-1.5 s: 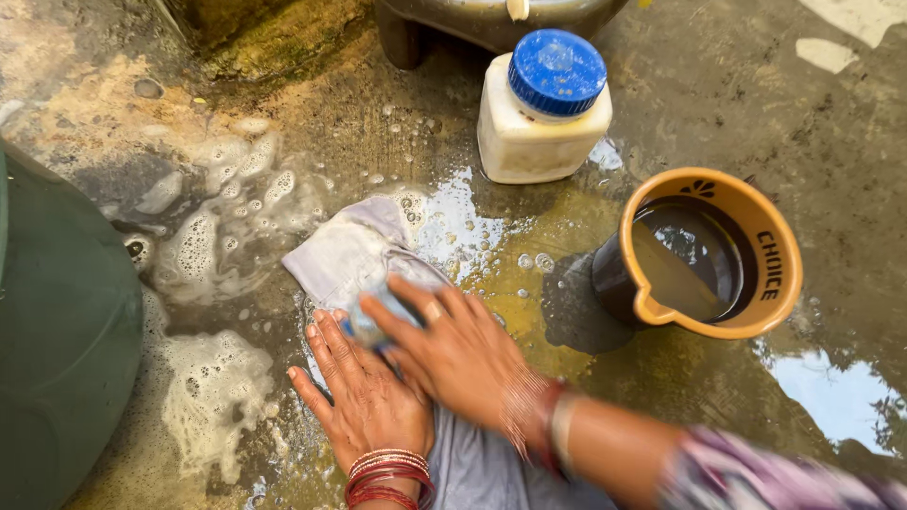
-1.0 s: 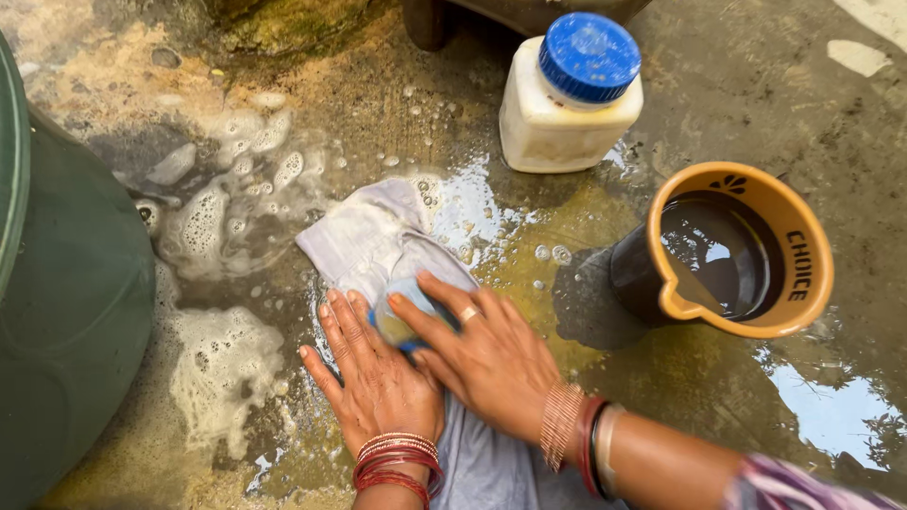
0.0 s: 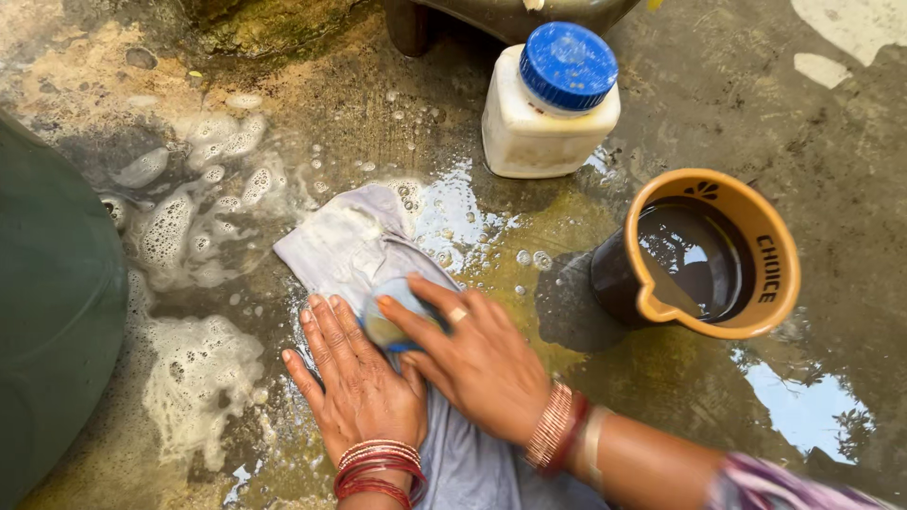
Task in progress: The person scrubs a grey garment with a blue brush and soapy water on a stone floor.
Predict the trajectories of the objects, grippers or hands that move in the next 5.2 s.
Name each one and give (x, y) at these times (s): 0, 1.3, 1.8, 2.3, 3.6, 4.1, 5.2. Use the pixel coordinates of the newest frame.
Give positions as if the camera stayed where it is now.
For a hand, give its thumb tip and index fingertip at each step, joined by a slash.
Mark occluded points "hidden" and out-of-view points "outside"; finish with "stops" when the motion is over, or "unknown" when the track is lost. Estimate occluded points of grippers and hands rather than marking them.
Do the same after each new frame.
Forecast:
blue and grey scrub brush: (408, 320) (288, 210) (337, 211) (357, 243) (414, 357) (373, 259) (396, 269)
grey long-sleeved shirt: (451, 432) (446, 400) (456, 392) (465, 409) (474, 452) (486, 416) (543, 450)
left hand: (400, 345)/(333, 303) (404, 336)/(331, 303) (408, 334)/(336, 299) (404, 340)/(338, 300) (473, 403)/(350, 348) (465, 385)/(352, 345) (403, 309)/(436, 302)
right hand: (397, 346)/(373, 286) (294, 249)/(266, 196) (337, 246)/(321, 195) (364, 283)/(342, 227) (422, 386)/(382, 336) (383, 290)/(368, 236) (547, 247)/(532, 271)

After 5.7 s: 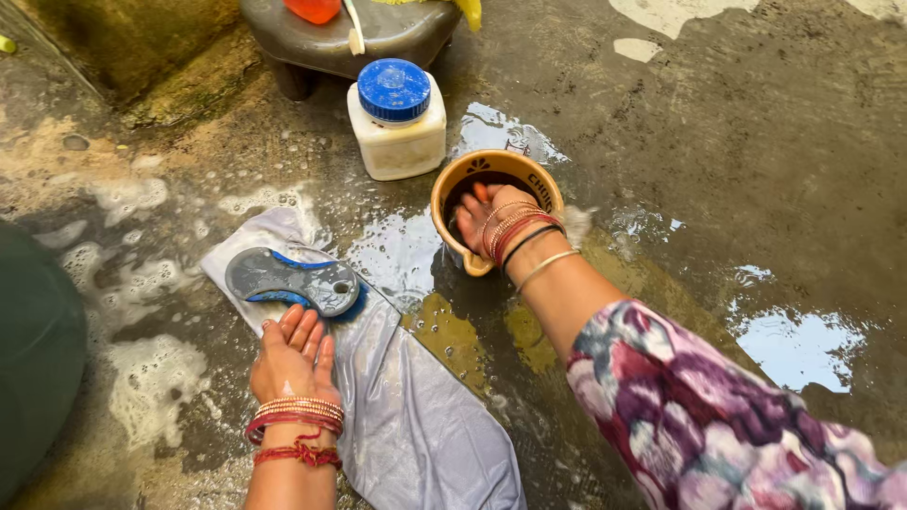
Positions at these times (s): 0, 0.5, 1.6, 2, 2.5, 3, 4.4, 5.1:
blue and grey scrub brush: (292, 282) (281, 283) (232, 267) (274, 309) (270, 311) (287, 317) (312, 327) (268, 287)
grey long-sleeved shirt: (397, 390) (394, 398) (357, 382) (365, 402) (359, 402) (360, 411) (340, 401) (343, 394)
left hand: (265, 324)/(298, 309) (338, 355)/(287, 339) (332, 369)/(279, 348) (338, 377)/(291, 361) (333, 373)/(285, 359) (337, 375)/(286, 355) (298, 347)/(252, 318) (307, 346)/(269, 321)
right hand: (482, 180)/(469, 182) (293, 314)/(263, 257) (255, 292)/(217, 255) (297, 333)/(259, 291) (300, 336)/(258, 297) (302, 341)/(264, 298) (308, 349)/(283, 302) (287, 308)/(255, 262)

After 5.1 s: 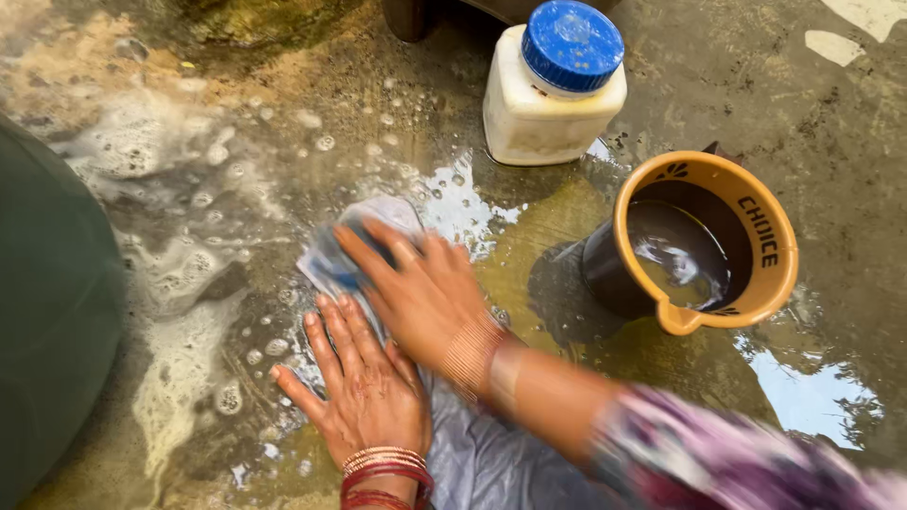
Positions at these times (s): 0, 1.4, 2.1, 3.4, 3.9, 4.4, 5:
blue and grey scrub brush: (354, 264) (443, 358) outside (447, 441) (435, 426) (441, 384) outside
grey long-sleeved shirt: (453, 432) outside outside outside outside outside outside
left hand: (389, 344)/(346, 304) (545, 502)/(424, 468) outside outside outside outside outside
right hand: (380, 297)/(351, 233) (459, 397)/(423, 343) outside (484, 465)/(434, 433) (481, 453)/(423, 424) (477, 417)/(427, 384) outside

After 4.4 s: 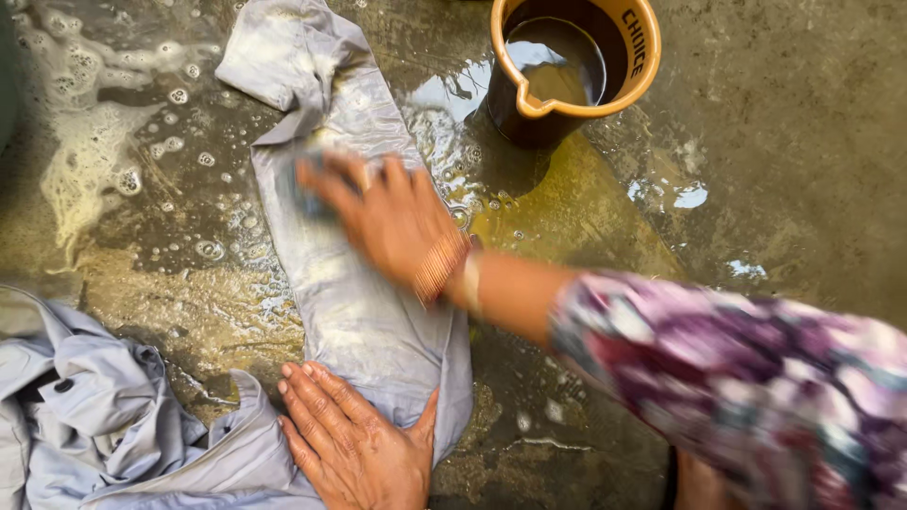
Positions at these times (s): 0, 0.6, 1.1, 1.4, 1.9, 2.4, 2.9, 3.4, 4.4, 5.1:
blue and grey scrub brush: (326, 187) (341, 327) (305, 312) (292, 177) (284, 205) (291, 161) (293, 203) (348, 191) outside (251, 136)
grey long-sleeved shirt: (276, 432) (266, 426) (252, 425) (320, 331) (335, 325) (343, 321) (346, 317) (307, 395) (333, 396) (293, 325)
left hand: (438, 388)/(303, 366) (440, 390)/(304, 368) (390, 357)/(287, 337) (434, 361)/(302, 340) (436, 360)/(302, 339) (442, 363)/(305, 340) (448, 359)/(319, 335) (464, 381)/(386, 335) (316, 419)/(306, 371) (314, 329)/(212, 293)
right hand: (363, 227)/(310, 184) (370, 322)/(309, 293) (330, 338)/(284, 294) (325, 228)/(273, 175) (314, 242)/(260, 194) (324, 214)/(274, 156) (330, 238)/(274, 192) (366, 240)/(348, 163) outside (266, 186)/(214, 112)

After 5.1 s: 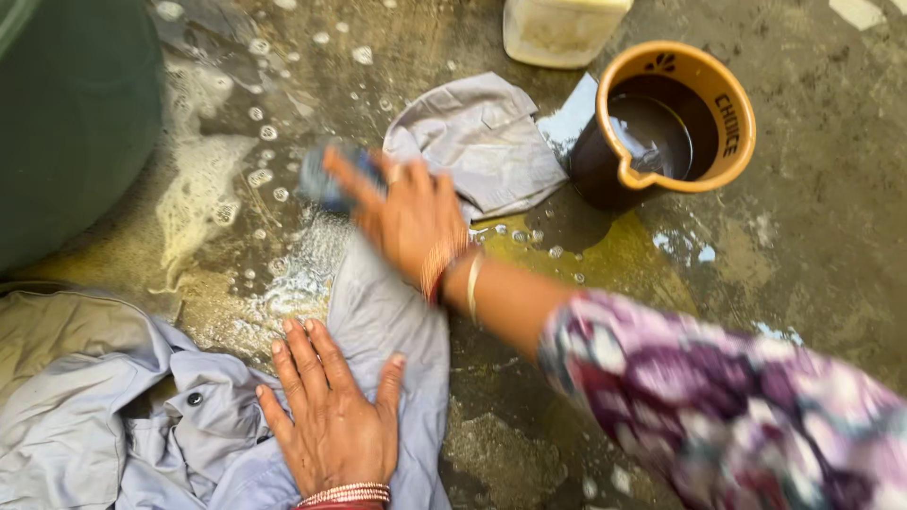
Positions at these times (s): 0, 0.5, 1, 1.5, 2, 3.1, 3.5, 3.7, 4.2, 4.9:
blue and grey scrub brush: (347, 181) (372, 239) (391, 224) (374, 317) (415, 328) (415, 328) (424, 338) (435, 364) (424, 360) (424, 360)
grey long-sleeved shirt: (361, 354) (370, 364) (375, 364) (382, 394) (385, 401) (391, 364) (410, 283) (412, 288) (412, 280) (369, 303)
left hand: (393, 363)/(305, 324) (354, 361)/(299, 324) (356, 366)/(307, 328) (360, 371)/(318, 348) (424, 284)/(398, 222) (398, 234)/(349, 170) (382, 299)/(355, 280) (396, 336)/(367, 320) (366, 223)/(344, 231) (323, 111)/(348, 117)
right hand: (359, 227)/(327, 164) (396, 282)/(363, 218) (413, 270)/(378, 206) (391, 335)/(378, 273) (461, 240)/(461, 223) (466, 184)/(468, 168) (477, 192)/(541, 150) (473, 205)/(516, 183) (424, 116)/(420, 94) (383, 178)/(376, 192)

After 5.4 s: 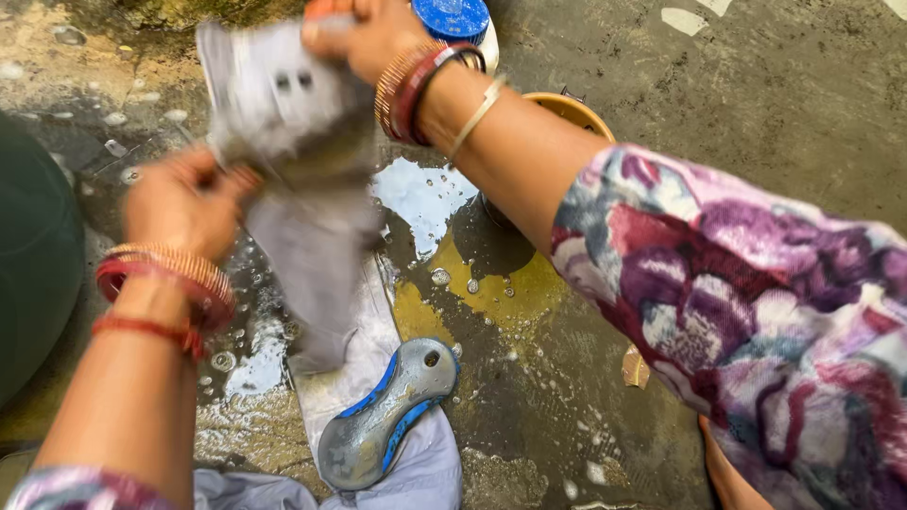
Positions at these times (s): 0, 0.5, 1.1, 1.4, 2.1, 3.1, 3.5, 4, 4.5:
blue and grey scrub brush: (387, 414) (364, 443) (317, 321) (306, 323) (330, 372) (344, 416) (379, 463) (375, 457) (365, 432)
grey long-sleeved shirt: (340, 340) (330, 356) (290, 483) (292, 501) outside outside stops
left hand: (258, 179)/(258, 169) (284, 304)/(272, 275) (398, 402)/(320, 390) (447, 436)/(319, 421) (442, 458)/(310, 456) (446, 468)/(300, 483) (416, 479)/(308, 481) (421, 473)/(307, 475) (422, 472)/(306, 468)
right hand: (306, 40)/(317, 31) (355, 454)/(306, 372) (325, 352)/(288, 297) (318, 353)/(283, 294) (345, 405)/(307, 350) (354, 448)/(312, 396) (381, 475)/(339, 417) (381, 474)/(335, 420) (368, 457)/(330, 398)

